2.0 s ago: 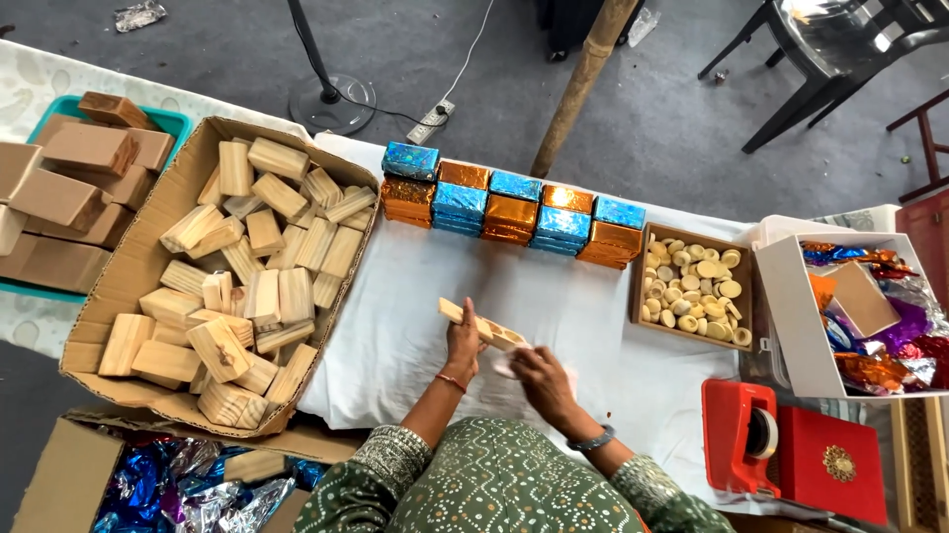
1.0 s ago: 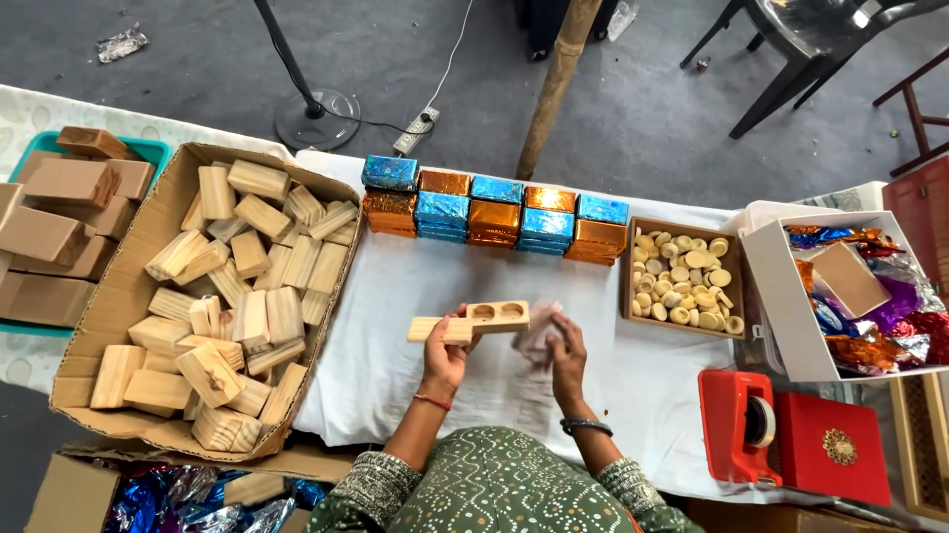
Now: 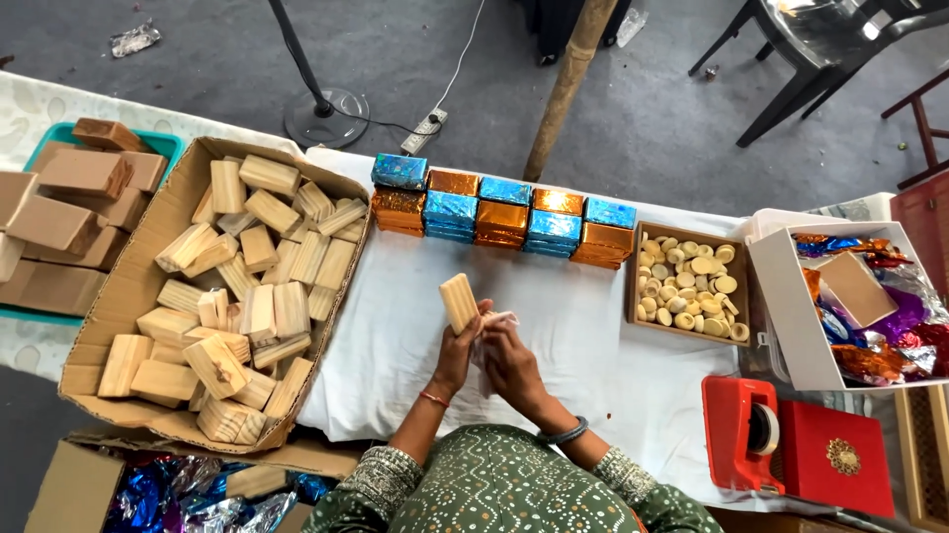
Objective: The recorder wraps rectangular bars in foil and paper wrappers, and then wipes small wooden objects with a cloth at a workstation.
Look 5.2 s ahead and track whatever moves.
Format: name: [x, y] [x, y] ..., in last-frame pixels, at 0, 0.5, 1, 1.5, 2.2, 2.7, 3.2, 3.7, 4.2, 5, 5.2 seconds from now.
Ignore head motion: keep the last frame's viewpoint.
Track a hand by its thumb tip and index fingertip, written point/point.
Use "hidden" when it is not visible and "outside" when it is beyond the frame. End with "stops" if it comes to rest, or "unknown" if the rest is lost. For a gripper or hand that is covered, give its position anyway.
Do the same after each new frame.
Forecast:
small wooden box with swivel lid and two round wells: [467, 312] [478, 312] [466, 312] [484, 320] [503, 349] [482, 345] [515, 356] [524, 348] [550, 334] [547, 349] [551, 351]
pale pink wiping cloth: [491, 338] [498, 356] [509, 360] [501, 382] [538, 374] [524, 397] [566, 344] [529, 361] [535, 363] [559, 349] [571, 364]
left hand: [476, 316]/[488, 304] [491, 321]/[503, 309] [467, 302]/[476, 293] [491, 318]/[498, 309] [498, 323]/[518, 318] [466, 325]/[470, 313] [461, 344]/[460, 337] [482, 361]/[495, 362] [514, 365]/[507, 356] [532, 365]/[529, 351] [540, 374]/[527, 354]
right hand: [487, 351]/[489, 327] [511, 339]/[517, 333] [512, 357]/[511, 333] [494, 369]/[498, 346] [521, 349]/[513, 339] [516, 371]/[519, 360] [558, 350]/[554, 333] [508, 387]/[508, 359] [541, 380]/[539, 362] [565, 358]/[564, 343] [581, 359]/[583, 349]

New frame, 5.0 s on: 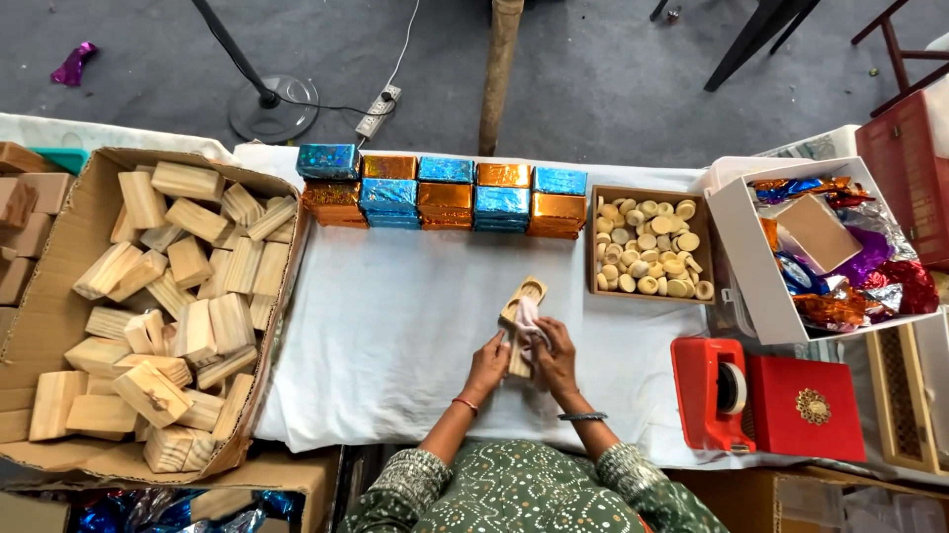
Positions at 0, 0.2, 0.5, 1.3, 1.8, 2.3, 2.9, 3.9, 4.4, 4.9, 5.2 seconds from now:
small wooden box with swivel lid and two round wells: [520, 326] [525, 327] [516, 326] [485, 327] [492, 329] [494, 324] [478, 346] [490, 330] [492, 330] [493, 329] [502, 333]
pale pink wiping cloth: [528, 326] [544, 338] [537, 345] [494, 306] [482, 324] [468, 350] [490, 291] [500, 314] [522, 329] [518, 355] [498, 324]
left hand: [507, 344]/[504, 329] [516, 352]/[502, 333] [514, 338]/[520, 335] [476, 345]/[473, 335] [456, 337]/[476, 327] [458, 335]/[480, 325] [457, 350]/[470, 342] [481, 350]/[478, 332] [482, 359]/[481, 342] [477, 346]/[486, 345] [475, 340]/[495, 348]
right hand: [534, 334]/[533, 319] [553, 332]/[555, 321] [531, 341]/[539, 324] [494, 327]/[492, 306] [481, 350]/[476, 336] [473, 371]/[467, 359] [491, 323]/[483, 299] [504, 340]/[494, 320] [516, 285]/[516, 290] [512, 350]/[519, 338] [517, 349]/[505, 330]

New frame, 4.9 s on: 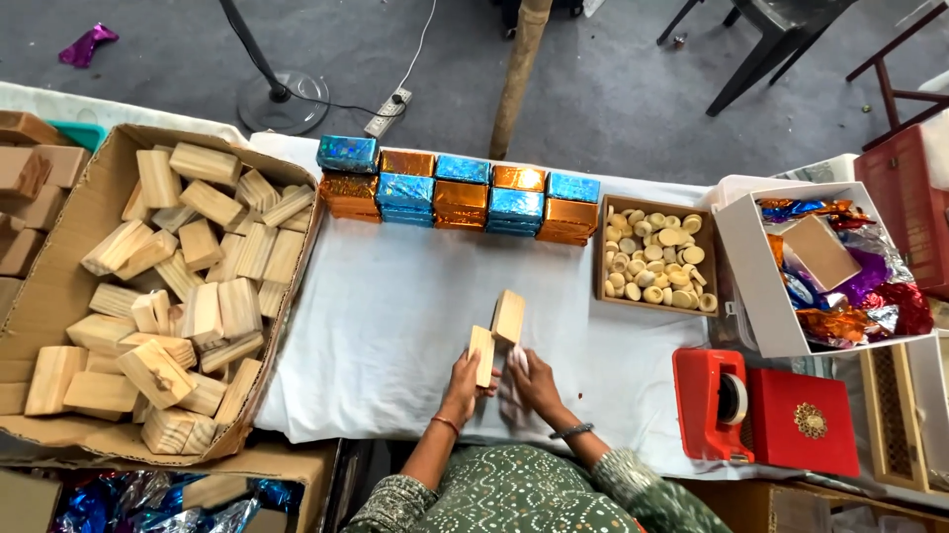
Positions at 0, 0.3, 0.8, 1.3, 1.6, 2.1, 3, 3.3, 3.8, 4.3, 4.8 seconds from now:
small wooden box with swivel lid and two round wells: [495, 335] [504, 340] [503, 316] [489, 332] [481, 310] [473, 313] [470, 319] [483, 327] [465, 307] [488, 316] [485, 308]
pale pink wiping cloth: [517, 363] [503, 329] [575, 343] [523, 326] [511, 336] [485, 367] [494, 367] [489, 346] [514, 352] [484, 368] [517, 384]
left hand: [478, 350]/[486, 350] [476, 344]/[495, 354] [489, 348]/[486, 322] [465, 361]/[471, 327] [487, 356]/[478, 345] [464, 325]/[483, 328] [461, 331]/[489, 333] [469, 333]/[491, 342] [451, 320]/[476, 313] [470, 323]/[491, 331] [469, 320]/[493, 328]
right hand: [512, 357]/[520, 346] [519, 356]/[509, 335] [579, 352]/[576, 331] [521, 344]/[515, 316] [503, 337]/[510, 327] [490, 376]/[478, 358] [489, 355]/[481, 332] [500, 351]/[485, 341] [515, 332]/[508, 322] [496, 378]/[486, 364] [510, 368]/[504, 357]

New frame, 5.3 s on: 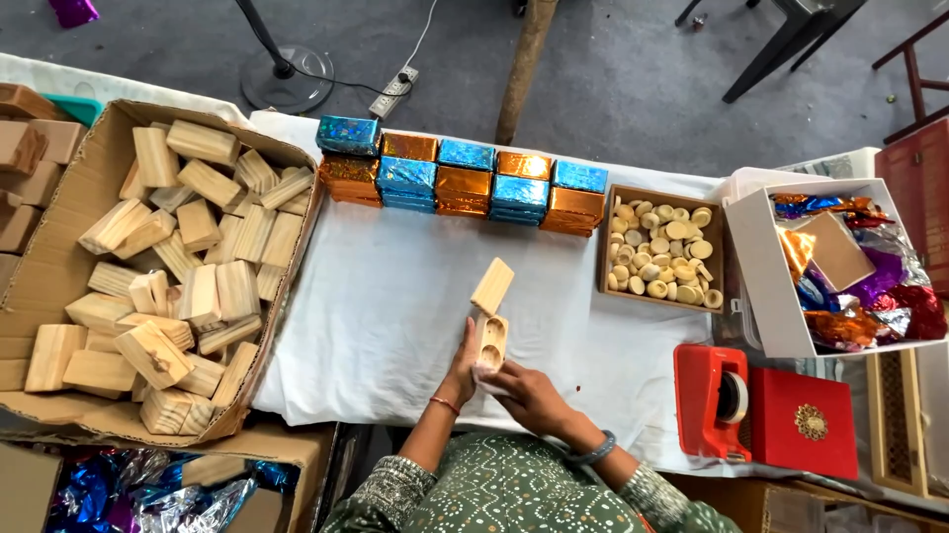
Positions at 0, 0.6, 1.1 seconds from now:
small wooden box with swivel lid and two round wells: [491, 312] [505, 317] [491, 336]
pale pink wiping cloth: [488, 381] [519, 385] [484, 318]
left hand: [466, 320]/[498, 325] [495, 329]/[510, 331] [485, 333]/[497, 345]
right hand: [498, 391]/[484, 369] [510, 354]/[502, 346] [486, 338]/[480, 310]

